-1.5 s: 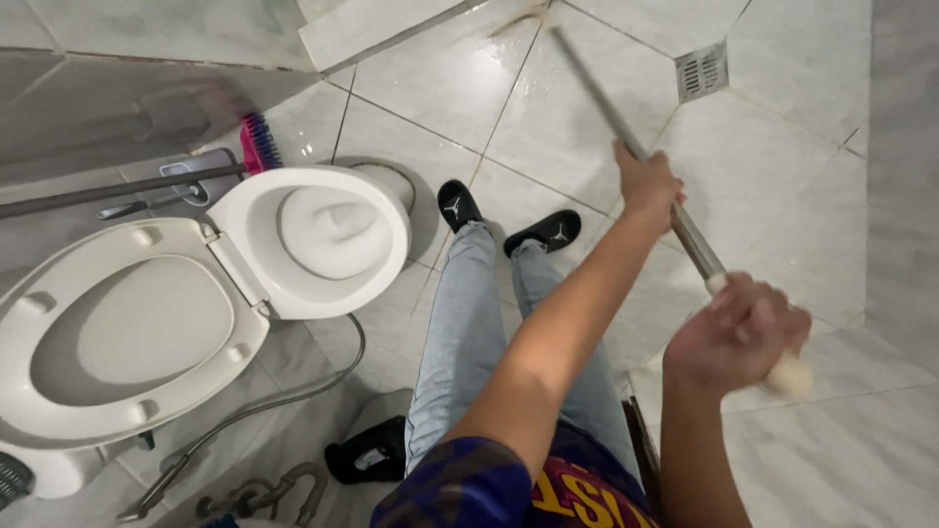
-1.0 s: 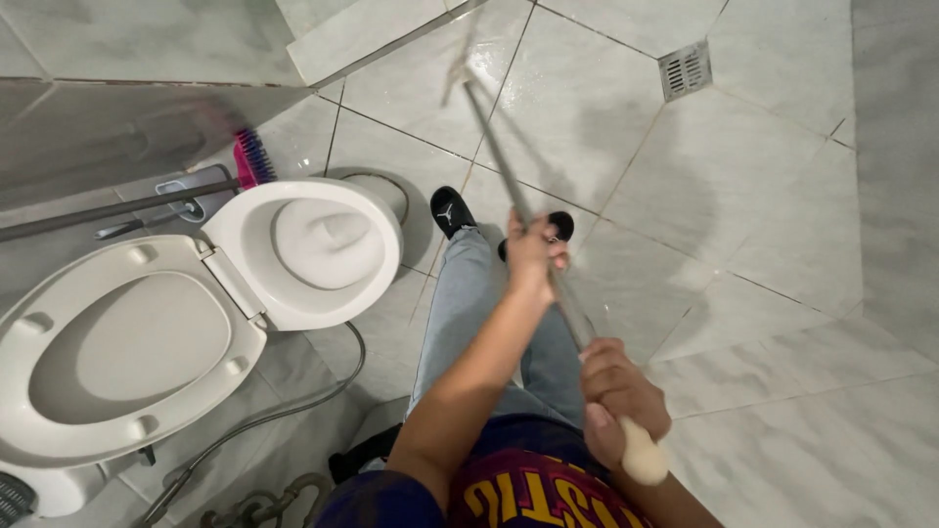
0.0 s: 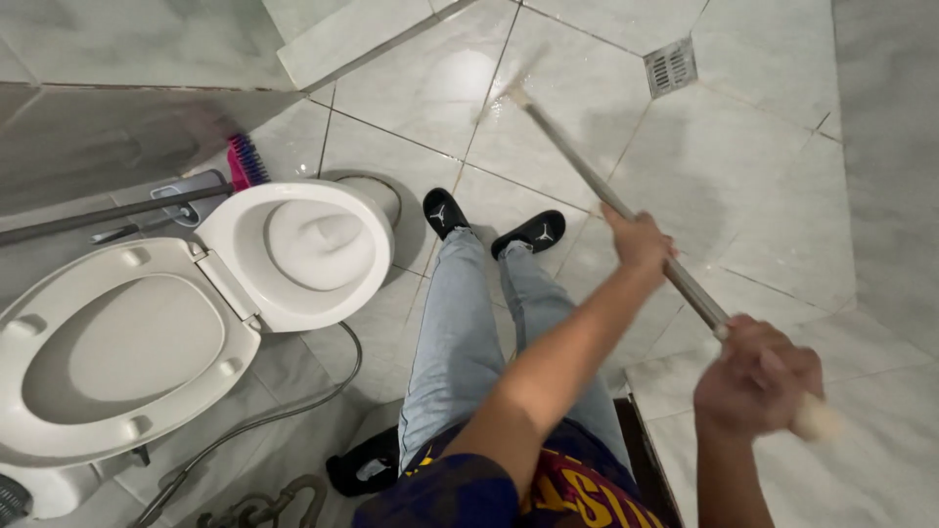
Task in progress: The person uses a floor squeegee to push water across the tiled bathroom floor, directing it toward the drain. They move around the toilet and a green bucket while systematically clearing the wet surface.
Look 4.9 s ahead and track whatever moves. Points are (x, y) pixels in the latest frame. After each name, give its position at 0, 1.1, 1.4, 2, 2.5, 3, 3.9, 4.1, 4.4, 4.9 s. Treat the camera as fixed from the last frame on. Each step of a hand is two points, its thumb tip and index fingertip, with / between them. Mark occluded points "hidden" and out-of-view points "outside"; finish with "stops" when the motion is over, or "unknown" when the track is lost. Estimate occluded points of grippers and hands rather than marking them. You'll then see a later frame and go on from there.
long-handled floor squeegee: (622, 214) (538, 223) (566, 230) (553, 324) (416, 383) (466, 387) (538, 347) (602, 328) (556, 360) (599, 334)
left hand: (633, 213)/(605, 206) (554, 211)/(542, 206) (594, 228)/(557, 232) (585, 296)/(572, 297) (445, 349)/(428, 353) (507, 350)/(478, 352) (564, 335)/(537, 335) (636, 321)/(593, 312) (587, 344)/(561, 342) (627, 326)/(617, 316)
right hand: (768, 356)/(766, 377) (700, 310)/(694, 309) (718, 296)/(708, 284) (708, 394)/(704, 411) (455, 446)/(453, 441) (525, 477)/(537, 480) (678, 392)/(664, 393) (760, 407)/(750, 412) (647, 405)/(636, 418) (714, 366)/(708, 379)

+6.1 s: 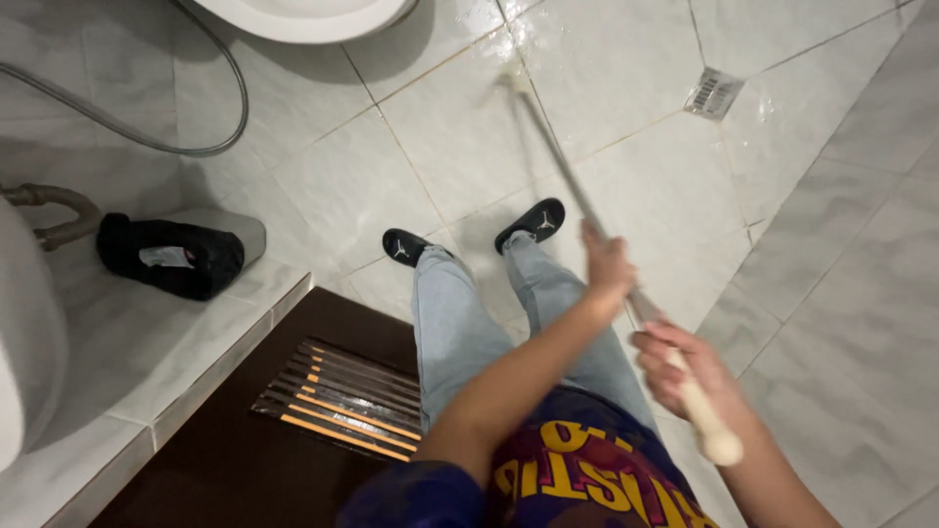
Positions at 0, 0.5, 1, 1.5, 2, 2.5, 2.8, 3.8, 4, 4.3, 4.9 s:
long-handled floor squeegee: (596, 229) (510, 243) (545, 238) (533, 240) (479, 243) (562, 204) (566, 198) (517, 238) (598, 231) (633, 229) (504, 314)
left hand: (611, 244)/(588, 227) (532, 245)/(521, 245) (549, 243)/(559, 249) (557, 265)/(534, 242) (501, 238)/(473, 237) (587, 224)/(569, 199) (576, 211)/(558, 198) (529, 238)/(515, 235) (618, 236)/(601, 231) (649, 236)/(632, 228) (540, 306)/(519, 314)
right hand: (651, 307)/(668, 332) (596, 306)/(601, 315) (626, 341)/(614, 326) (596, 331)/(591, 316) (565, 315)/(556, 308) (619, 294)/(610, 275) (636, 300)/(625, 284) (604, 285)/(582, 286) (708, 300)/(720, 307) (715, 335)/(708, 320) (560, 328)/(568, 322)

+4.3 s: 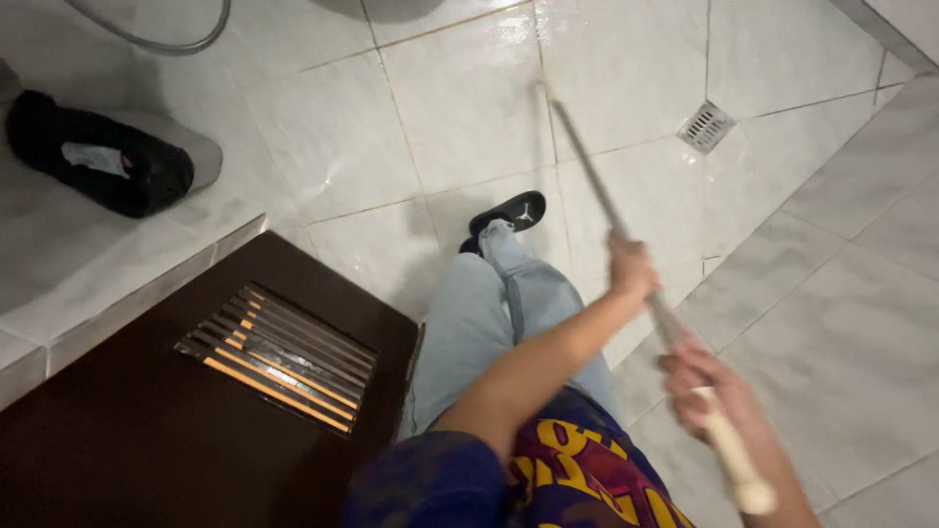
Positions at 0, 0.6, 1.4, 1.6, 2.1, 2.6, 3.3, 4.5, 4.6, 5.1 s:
long-handled floor squeegee: (621, 235) (469, 294) (447, 300) (501, 292) (455, 313) (598, 276) (575, 310) (602, 315) (557, 319) (599, 284)
left hand: (629, 247)/(615, 235) (507, 294)/(482, 298) (497, 300)/(447, 295) (583, 307)/(534, 294) (512, 307)/(466, 303) (686, 298)/(627, 281) (652, 327)/(603, 314) (653, 321)/(634, 302) (584, 309)/(548, 305) (588, 271)/(593, 271)
right hand: (683, 351)/(678, 336) (526, 318)/(533, 315) (497, 334)/(503, 316) (574, 343)/(587, 326) (508, 350)/(513, 330) (699, 336)/(704, 315) (669, 351)/(671, 337) (689, 381)/(716, 393) (633, 367)/(658, 380) (674, 333)/(695, 353)

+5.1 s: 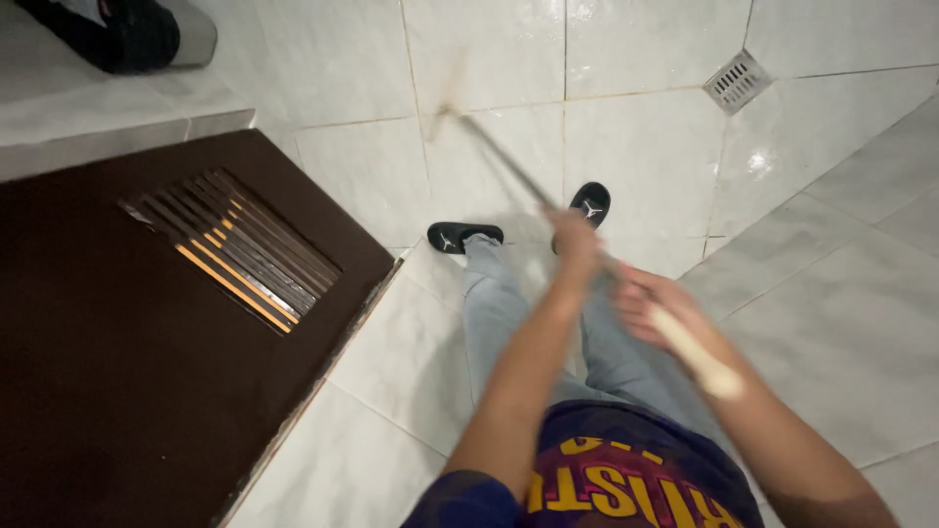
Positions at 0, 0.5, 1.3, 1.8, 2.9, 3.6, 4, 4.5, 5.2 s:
long-handled floor squeegee: (559, 217) (525, 235) (633, 232) (573, 281) (663, 243) (475, 168) (616, 195) (394, 131) (496, 124)
left hand: (556, 210)/(566, 216) (535, 235)/(507, 227) (639, 249)/(613, 228) (591, 289)/(583, 289) (669, 256)/(636, 235) (483, 165)/(465, 167) (632, 228)/(607, 193) (423, 154)/(393, 142) (512, 160)/(495, 127)
right hand: (621, 269)/(638, 290) (585, 288)/(580, 291) (680, 332)/(674, 323) (643, 349)/(629, 341) (746, 340)/(758, 350) (508, 197)/(510, 204) (634, 263)/(633, 269) (412, 178)/(436, 200) (487, 219)/(500, 239)

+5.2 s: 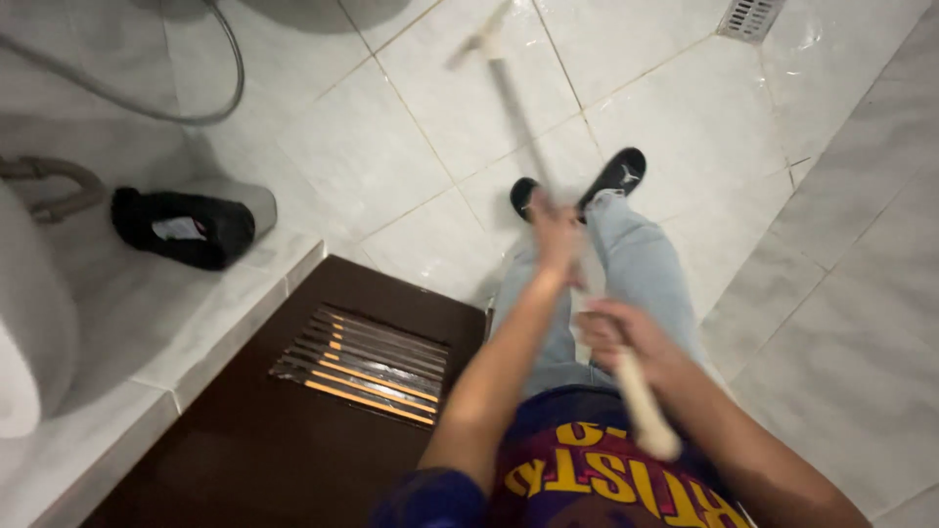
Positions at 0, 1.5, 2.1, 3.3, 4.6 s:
long-handled floor squeegee: (549, 199) (682, 156) (537, 109) (664, 171) (757, 122)
left hand: (570, 213)/(541, 189) (676, 174)/(644, 166) (525, 116)/(511, 112) (646, 176)/(642, 181) (742, 147)/(715, 114)
right hand: (586, 298)/(607, 313) (825, 257)/(838, 266) (621, 173)/(643, 197) (775, 270)/(794, 281) (800, 260)/(791, 266)

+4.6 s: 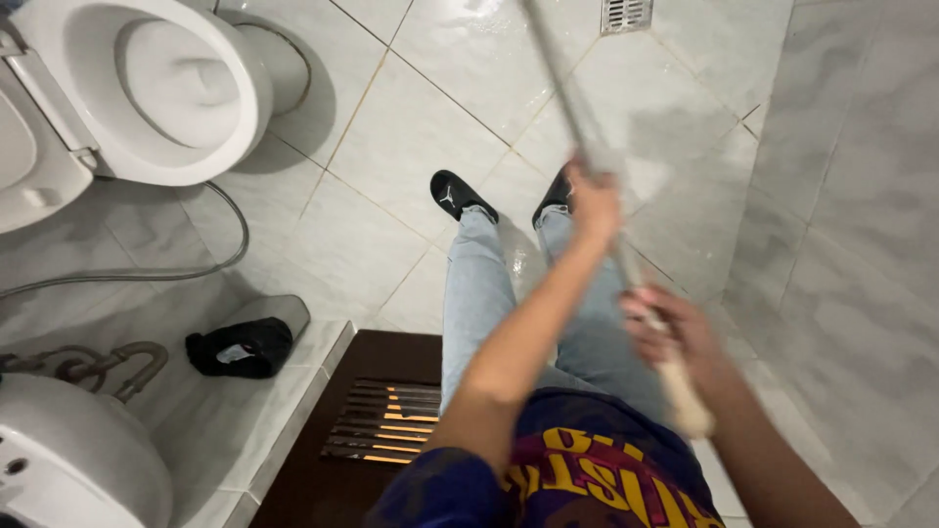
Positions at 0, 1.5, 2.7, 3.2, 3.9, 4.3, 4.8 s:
long-handled floor squeegee: (587, 167) (671, 202) (646, 207) (466, 232) (563, 284) (485, 352) (542, 335)
left hand: (602, 178)/(572, 153) (698, 206)/(681, 206) (682, 231)/(699, 186) (511, 210)/(511, 219) (623, 275)/(632, 282) (507, 323)/(515, 324) (589, 326)/(612, 337)
right hand: (646, 293)/(636, 302) (783, 313)/(794, 326) (736, 371)/(733, 312) (560, 260)/(547, 241) (681, 353)/(658, 309) (544, 392)/(529, 360) (654, 446)/(636, 389)

